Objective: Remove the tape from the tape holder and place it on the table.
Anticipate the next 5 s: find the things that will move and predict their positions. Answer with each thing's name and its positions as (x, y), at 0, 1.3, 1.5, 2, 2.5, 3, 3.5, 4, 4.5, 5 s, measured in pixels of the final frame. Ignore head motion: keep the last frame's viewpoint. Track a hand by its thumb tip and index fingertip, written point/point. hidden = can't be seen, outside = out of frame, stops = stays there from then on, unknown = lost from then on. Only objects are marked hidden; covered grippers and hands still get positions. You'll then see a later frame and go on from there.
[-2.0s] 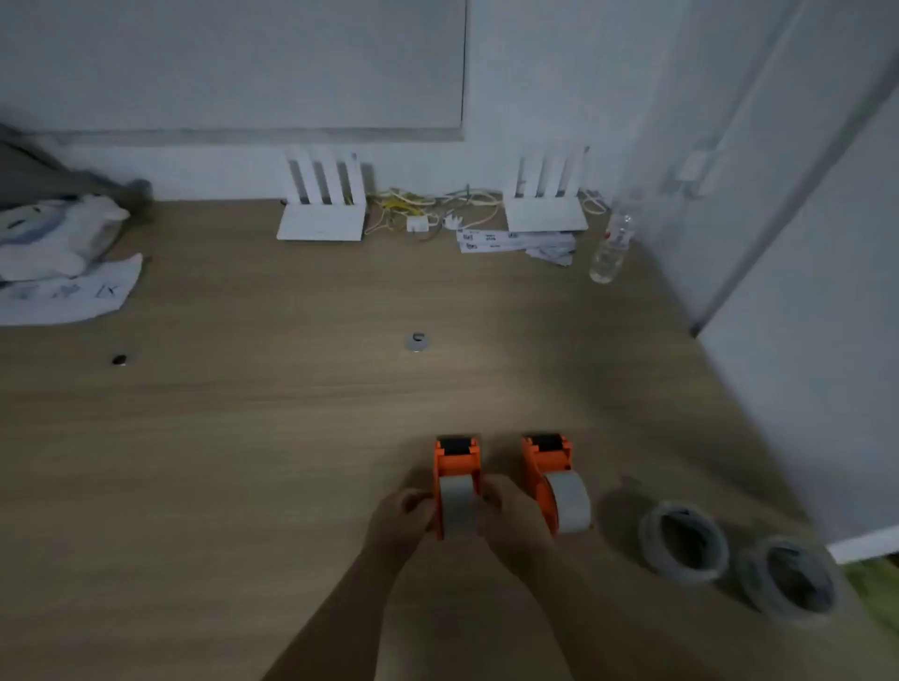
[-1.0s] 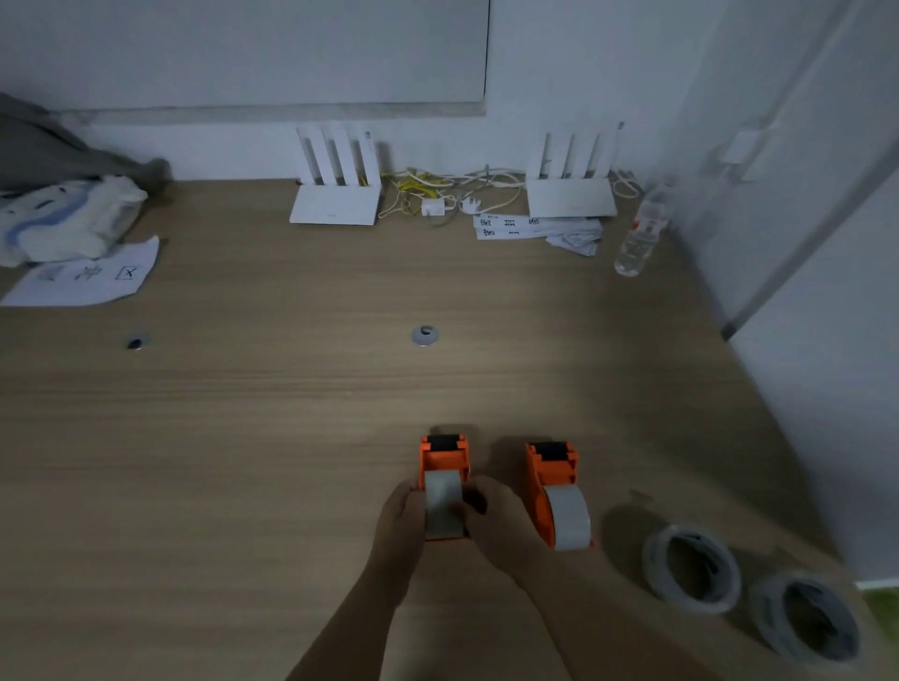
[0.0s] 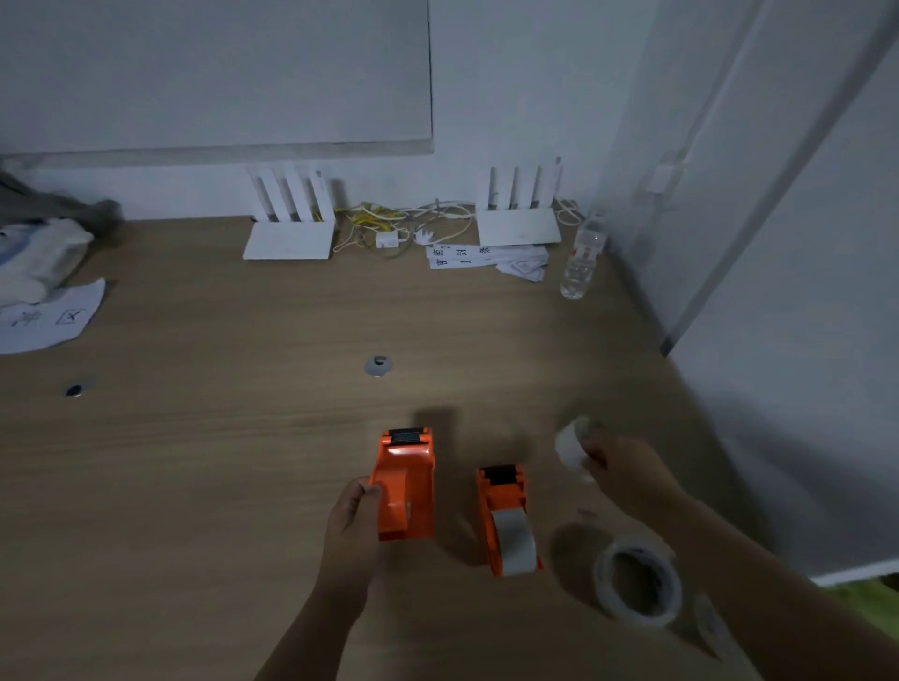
orange tape dispenser: (405, 484) (394, 514) (388, 528) stops
orange tape dispenser: (507, 518) (507, 518) (507, 518) (507, 518) (508, 517) (510, 518) (491, 497) (483, 498) (496, 495) (507, 486)
thin whitish tape roll: (579, 448) (607, 465) stops
thin whitish tape roll: (514, 541) (514, 541) (514, 541) (514, 541) (514, 541) (517, 539) (493, 510) (479, 501) (511, 494) (691, 454)
left hand: (376, 489)/(392, 497) (370, 527)/(381, 541) (368, 548)/(375, 557) (379, 550)/(364, 540) (507, 529)/(502, 533) (516, 542)/(516, 527) (488, 497)/(495, 493) (479, 482)/(486, 484) (485, 474)/(497, 475) (495, 469)/(504, 468)
right hand: (585, 459)/(585, 457) (413, 556)/(408, 549) (410, 562)/(411, 571) (429, 562)/(421, 571) (564, 500)/(550, 494) (556, 536)/(543, 529) (511, 538)/(500, 527) (521, 512)/(518, 502) (525, 481)/(518, 481) (696, 461)/(702, 477)

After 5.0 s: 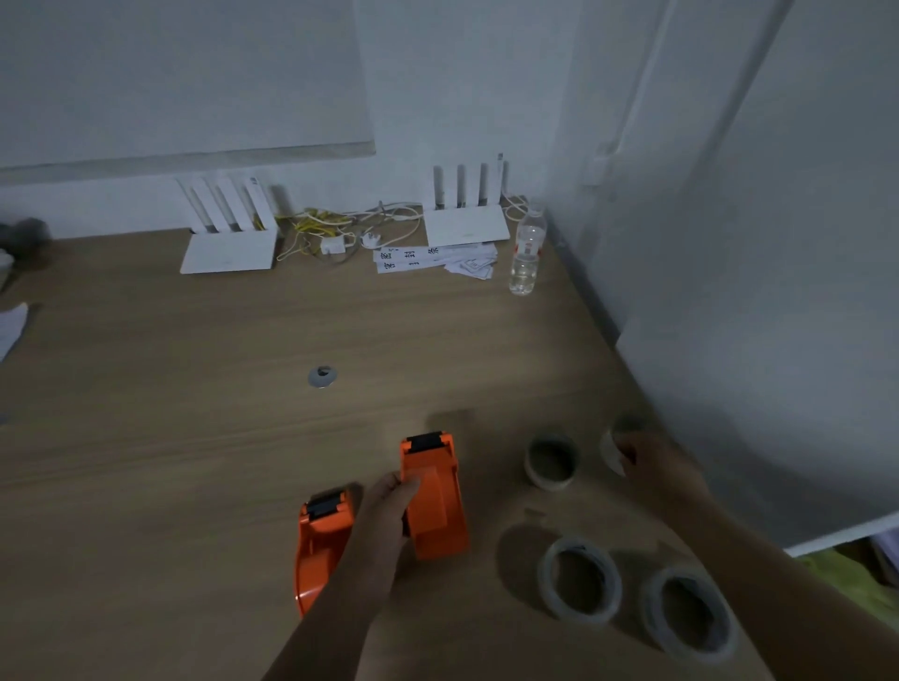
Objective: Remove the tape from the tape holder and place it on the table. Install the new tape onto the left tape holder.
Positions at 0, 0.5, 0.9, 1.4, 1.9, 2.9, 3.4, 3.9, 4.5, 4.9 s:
orange tape dispenser: (322, 545) (322, 545) (322, 545) (322, 545) (322, 545) (322, 545) (322, 545) (323, 557) (311, 516) (311, 502)
orange tape dispenser: (434, 496) (430, 495) (430, 491) (435, 511) (437, 523) (430, 523) stops
thin whitish tape roll: (624, 447) (615, 457) stops
clear packing tape roll: (579, 581) (579, 581) (579, 581) (579, 581) (579, 581) (577, 561) (456, 497) (351, 540) (336, 529) (335, 523)
left hand: (419, 480)/(429, 478) (413, 480)/(425, 475) (415, 478)/(431, 482) (430, 528)/(437, 517) (434, 541)/(435, 530) (400, 531)/(403, 522) (296, 529)/(298, 529) (312, 565)/(324, 570) (294, 525)/(315, 523) (296, 518)/(315, 520)
right hand: (629, 453)/(631, 469) (622, 473)/(609, 469) (471, 500)/(466, 509) (459, 561)/(454, 553) (455, 558)/(455, 553) (546, 553)/(563, 571) (453, 500)/(447, 501) (355, 554)/(342, 558) (336, 551)/(323, 534) (334, 542)/(319, 516)

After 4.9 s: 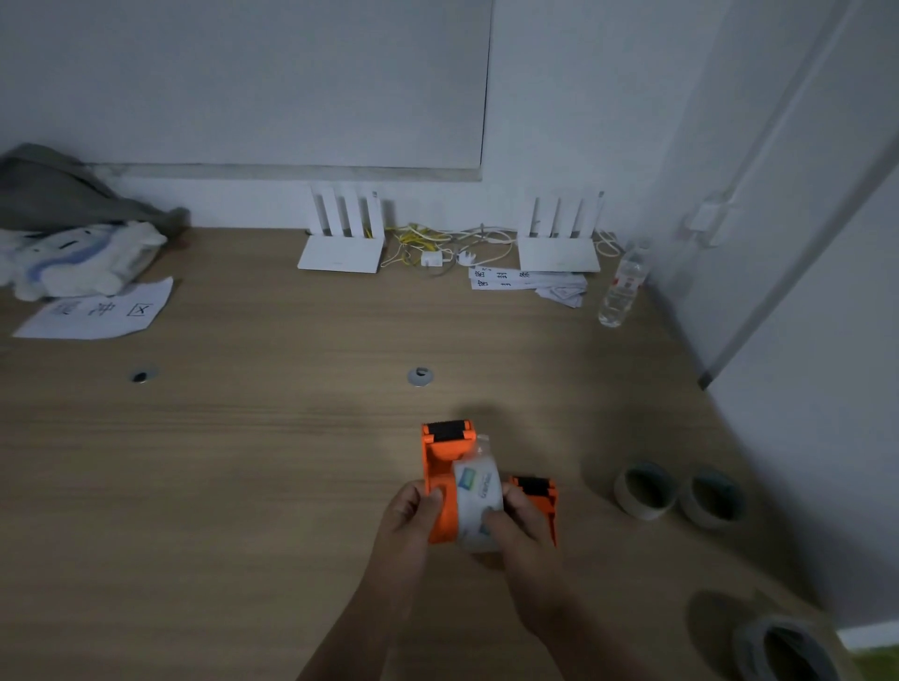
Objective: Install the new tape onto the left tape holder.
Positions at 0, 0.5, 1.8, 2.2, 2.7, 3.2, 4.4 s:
orange tape dispenser: (447, 482) (455, 480) (464, 501) (465, 501) (458, 487) (451, 490) (442, 502)
clear packing tape roll: (479, 501) (457, 502) (461, 525) (461, 532) (459, 530) (450, 535) (425, 537)
left hand: (438, 493)/(453, 498) (462, 520)/(461, 507) (487, 549)/(465, 529) (476, 535)/(471, 537) (465, 525)/(464, 534) (429, 540)/(446, 546) (384, 527)/(395, 519)
right hand: (482, 517)/(467, 493) (473, 508)/(459, 499) (464, 402)/(462, 408) (476, 381)/(475, 387) (466, 371)/(469, 374) (453, 385)/(458, 390) (430, 525)/(444, 530)

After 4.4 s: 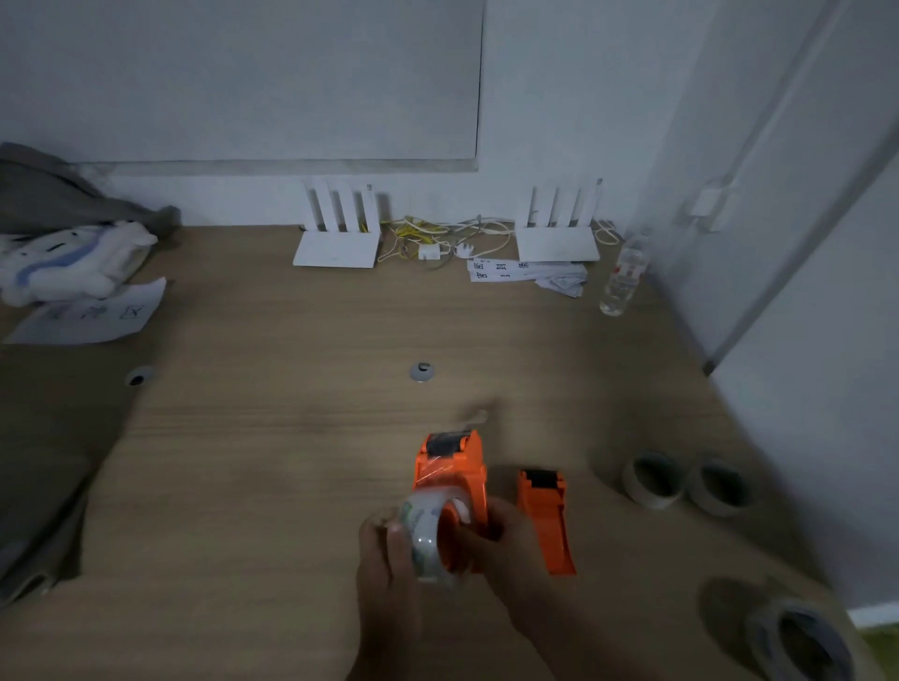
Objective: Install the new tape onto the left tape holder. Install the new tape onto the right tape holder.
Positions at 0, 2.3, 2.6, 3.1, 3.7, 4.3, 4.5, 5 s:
orange tape dispenser: (451, 498) (435, 541) stops
orange tape dispenser: (546, 522) (546, 522) (546, 522) (546, 522) (546, 522) (545, 532) (550, 523) (553, 494)
clear packing tape roll: (437, 535) (431, 571) stops
clear packing tape roll: (801, 643) outside (887, 662) (843, 634) (700, 532) (655, 537) (665, 549) (665, 549)
left hand: (395, 528)/(405, 518) (720, 598)/(716, 574) (689, 609)/(686, 582) (657, 585)/(670, 568) (514, 519)/(521, 509) (547, 529)/(558, 544) (551, 531)/(561, 541) (548, 508)/(566, 512)
right hand: (442, 523)/(455, 527) (809, 613)/(800, 629) (780, 611)/(780, 627) (757, 597)/(772, 616) (658, 535)/(646, 539) (620, 519)/(599, 530) (628, 528)/(601, 521) (621, 518)/(598, 509)

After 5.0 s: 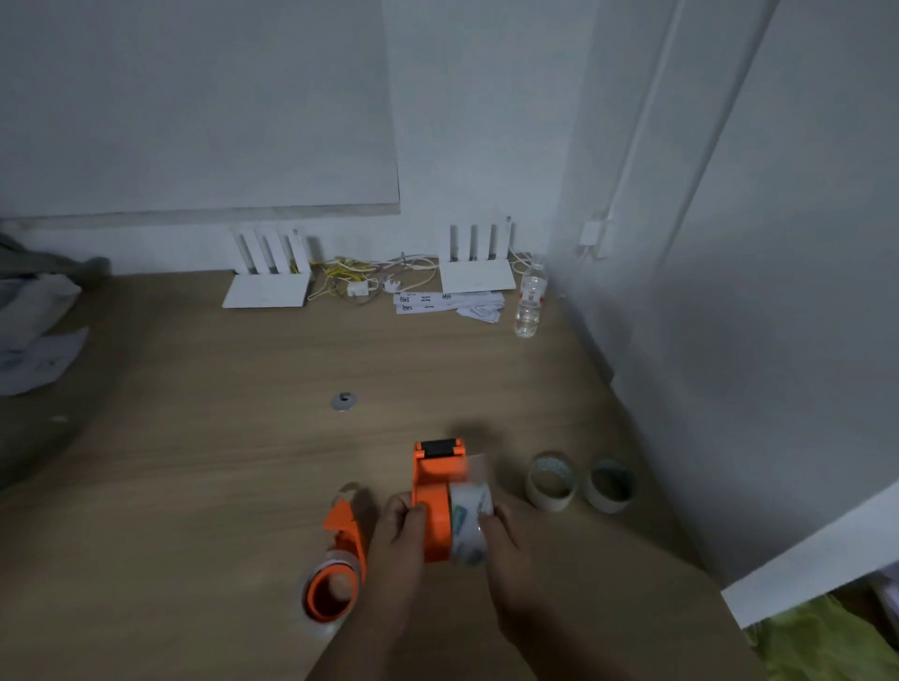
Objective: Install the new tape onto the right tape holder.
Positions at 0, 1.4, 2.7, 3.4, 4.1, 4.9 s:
orange tape dispenser: (438, 500) (452, 511) (456, 546) (447, 506) (437, 500) (436, 505)
clear packing tape roll: (469, 521) (452, 532) (446, 547) (439, 530) (436, 538) (426, 531)
left hand: (420, 510)/(434, 512) (457, 524)/(456, 524) (466, 553)/(451, 528) (466, 541)/(449, 538) (449, 544)/(437, 544) (430, 519)/(430, 519)
right hand: (484, 512)/(465, 507) (438, 473)/(438, 476) (435, 438)/(432, 445) (447, 400)/(452, 414) (432, 422)/(451, 426) (454, 508)/(427, 524)

